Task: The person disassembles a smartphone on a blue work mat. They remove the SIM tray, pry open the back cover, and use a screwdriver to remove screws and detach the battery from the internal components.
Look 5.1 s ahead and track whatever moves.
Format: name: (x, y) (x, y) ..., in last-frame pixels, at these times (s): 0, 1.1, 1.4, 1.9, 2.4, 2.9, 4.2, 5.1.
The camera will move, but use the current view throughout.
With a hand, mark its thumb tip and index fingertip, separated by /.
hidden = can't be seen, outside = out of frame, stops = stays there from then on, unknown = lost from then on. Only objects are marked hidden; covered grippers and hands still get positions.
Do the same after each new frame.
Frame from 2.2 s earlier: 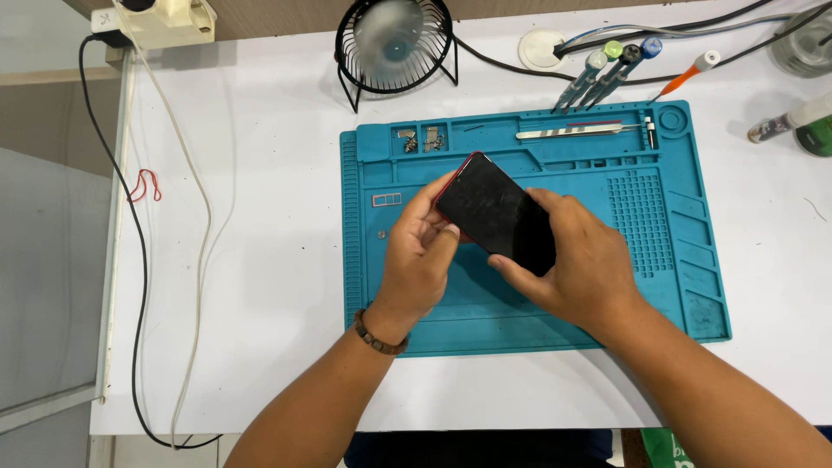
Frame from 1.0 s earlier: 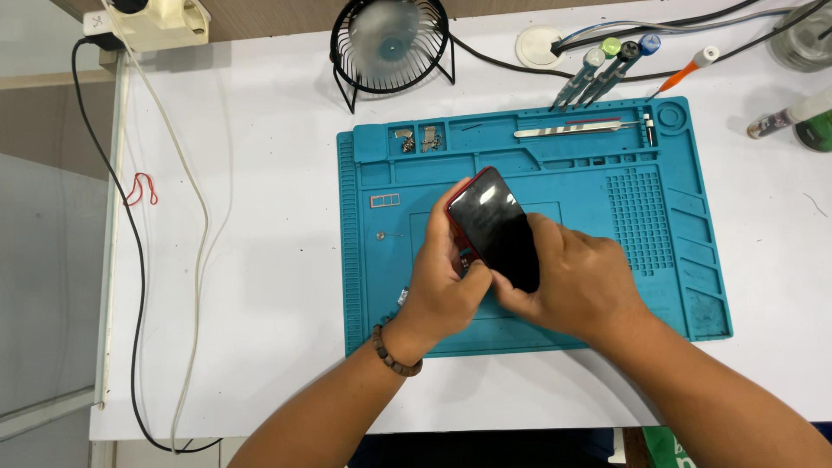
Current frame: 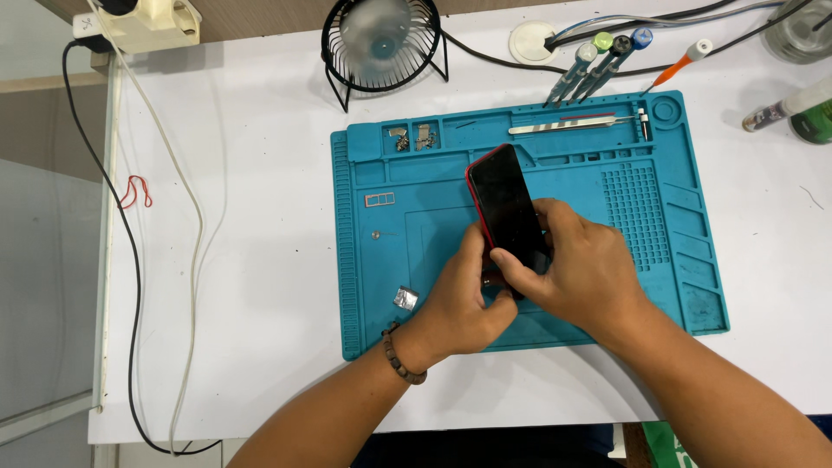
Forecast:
smartphone body: (508, 217) (530, 207) (533, 193) (536, 187) (510, 250) (502, 269) stops
red-pink phone back cover: (499, 224) (486, 215) (482, 212) (452, 196) (339, 190) (292, 246) (309, 257) (309, 257)
left hand: (504, 295)/(514, 224) (494, 271)/(495, 217) (490, 263)/(490, 211) (439, 230)/(447, 189) (313, 209)/(327, 188) (277, 270)/(259, 236) (307, 183)/(282, 141) outside/(360, 0)
right hand: (500, 250)/(535, 209) (553, 216)/(517, 204) (543, 213)/(515, 204) (544, 209)/(532, 179) (522, 242)/(510, 219) (499, 262)/(489, 241) (489, 286)/(490, 242) (496, 274)/(498, 240)

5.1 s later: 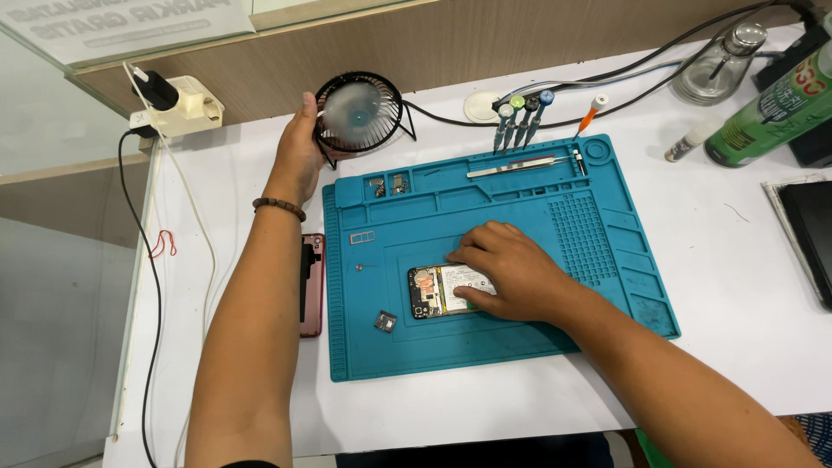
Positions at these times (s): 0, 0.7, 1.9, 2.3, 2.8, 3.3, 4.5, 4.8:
small black desk fan: (358, 113) (346, 106) (312, 121) stops
left hand: (309, 90)/(337, 88) (296, 79)/(325, 82) (327, 216)/(326, 189) (340, 205)/(338, 176) (339, 206)/(337, 178) (362, 228)/(353, 207) (364, 225)/(366, 214) (375, 232)/(377, 222)
right hand: (454, 289)/(454, 261) (459, 292)/(447, 257) (617, 174)/(633, 176) (623, 180)/(644, 178) (622, 186)/(639, 184) (534, 134)/(535, 103) (516, 126)/(513, 113) (523, 120)/(522, 111)

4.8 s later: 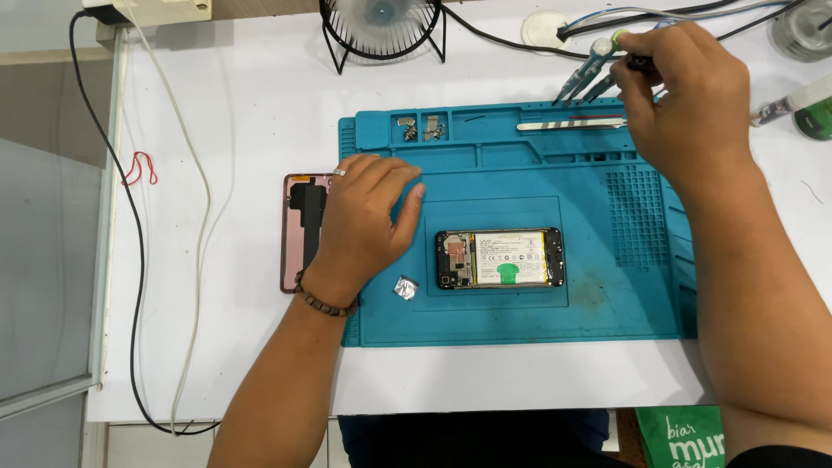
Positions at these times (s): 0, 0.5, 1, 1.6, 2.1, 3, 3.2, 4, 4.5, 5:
black-capped precision screwdriver: (616, 77) (581, 141) (512, 196) (506, 208) (488, 222) stops
left hand: (420, 185)/(421, 173) (432, 201)/(432, 187) (452, 253)/(444, 226) (451, 250)/(443, 226) (453, 250)/(443, 226) (457, 246)/(436, 225) (411, 218)/(415, 207) (382, 190)/(382, 182) (389, 187)/(390, 183) (401, 182)/(402, 185)
right hand: (623, 59)/(628, 47) (580, 119)/(591, 104) (496, 198)/(509, 170) (494, 208)/(499, 180) (470, 219)/(478, 204) (497, 219)/(485, 212) (469, 225)/(489, 205) (480, 228)/(483, 208) (463, 224)/(489, 210) (462, 225)/(493, 210)

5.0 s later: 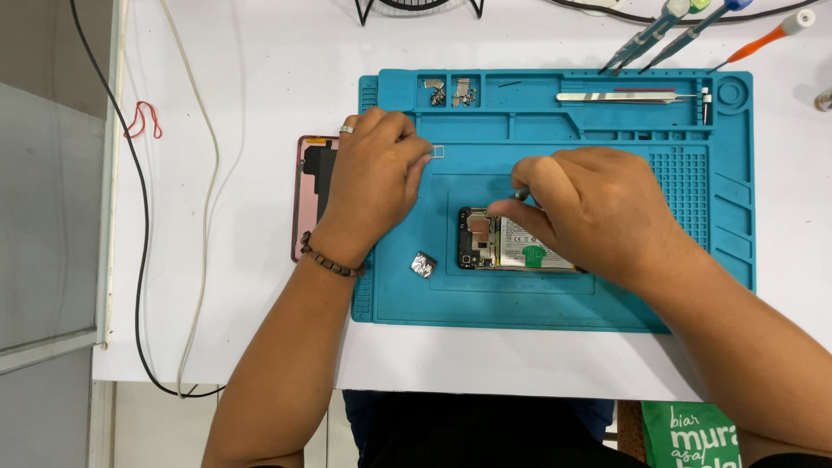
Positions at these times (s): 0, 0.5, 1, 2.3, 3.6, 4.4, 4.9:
black-capped precision screwdriver: (517, 196) (518, 195) (519, 195) (551, 159) (536, 181) (534, 224) (526, 224)
left hand: (427, 152)/(427, 155) (443, 153)/(443, 156) (457, 150)/(461, 155) (465, 151)/(467, 149) (457, 154)/(458, 149) (481, 239)/(470, 212) (475, 239)/(469, 213)
right hand: (494, 202)/(531, 187) (507, 198)/(526, 184) (515, 207)/(522, 187) (540, 166)/(566, 144) (527, 191)/(545, 165) (522, 227)/(540, 205) (517, 230)/(534, 205)

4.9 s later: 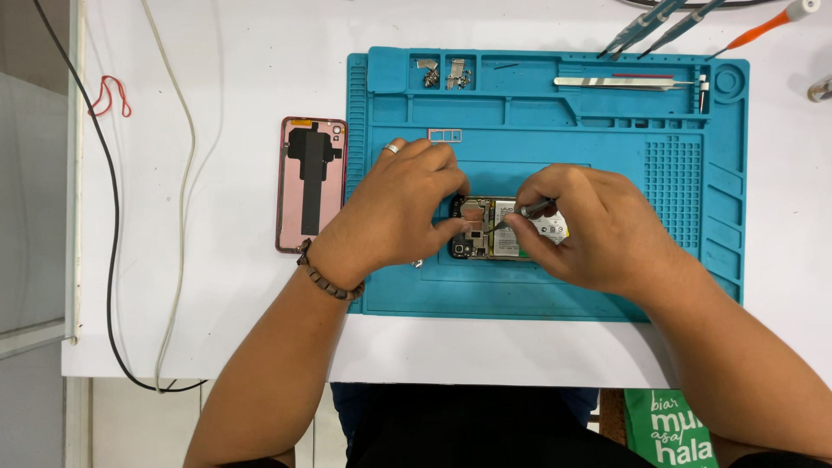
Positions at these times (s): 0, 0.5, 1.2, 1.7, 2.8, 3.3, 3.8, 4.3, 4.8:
black-capped precision screwdriver: (523, 213) (511, 225) (518, 225) (520, 227) (530, 216) (529, 216) (547, 205) (558, 192) (559, 191)
left hand: (469, 228)/(462, 201) (470, 227)/(460, 201) (471, 229)/(461, 201) (470, 230)/(462, 201) (477, 224)/(468, 196) (480, 216)/(478, 205) (489, 222)/(485, 221) (452, 135)/(454, 133) (453, 133)/(462, 125)
right hand: (513, 219)/(531, 194) (492, 226)/(524, 221) (524, 228)/(522, 218) (519, 234)/(521, 214) (525, 220)/(547, 201) (519, 219)/(541, 201) (530, 209)/(567, 182) (542, 192)/(567, 186) (540, 193)/(574, 177)

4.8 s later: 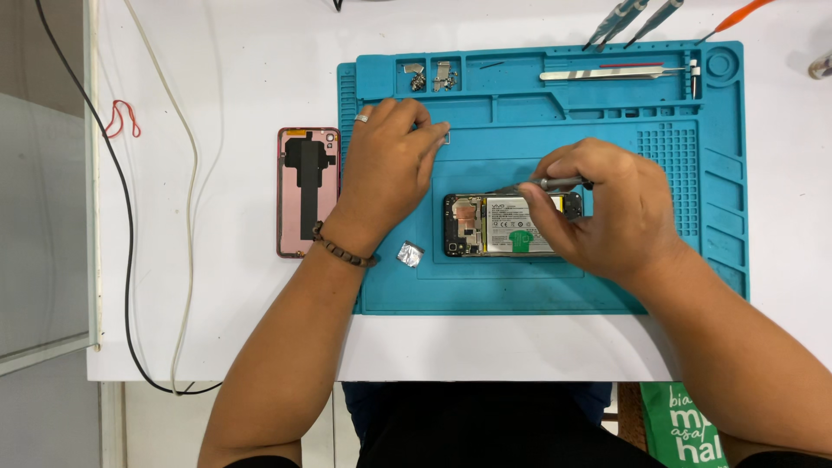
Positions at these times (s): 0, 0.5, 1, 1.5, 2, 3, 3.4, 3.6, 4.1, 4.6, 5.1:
black-capped precision screwdriver: (542, 186) (535, 191) (512, 228) (505, 235) (494, 242) (502, 246) (508, 241) (517, 234) (553, 187) (573, 133) (574, 131)
left hand: (439, 135)/(447, 127) (435, 139)/(434, 129) (465, 213)/(462, 180) (468, 220)/(463, 180) (469, 220)/(461, 182) (469, 220)/(460, 181) (468, 218)/(461, 180) (465, 213)/(464, 181) (483, 213)/(478, 214) (440, 133)/(443, 132) (437, 132)/(441, 126)
right hand: (524, 189)/(555, 171) (518, 196)/(550, 172) (498, 229)/(513, 213) (490, 236)/(512, 225) (491, 253)/(496, 244) (488, 250)/(505, 238) (495, 245)/(518, 231) (508, 238)/(532, 218) (542, 188)/(585, 165) (563, 136)/(597, 118) (567, 134)/(599, 113)

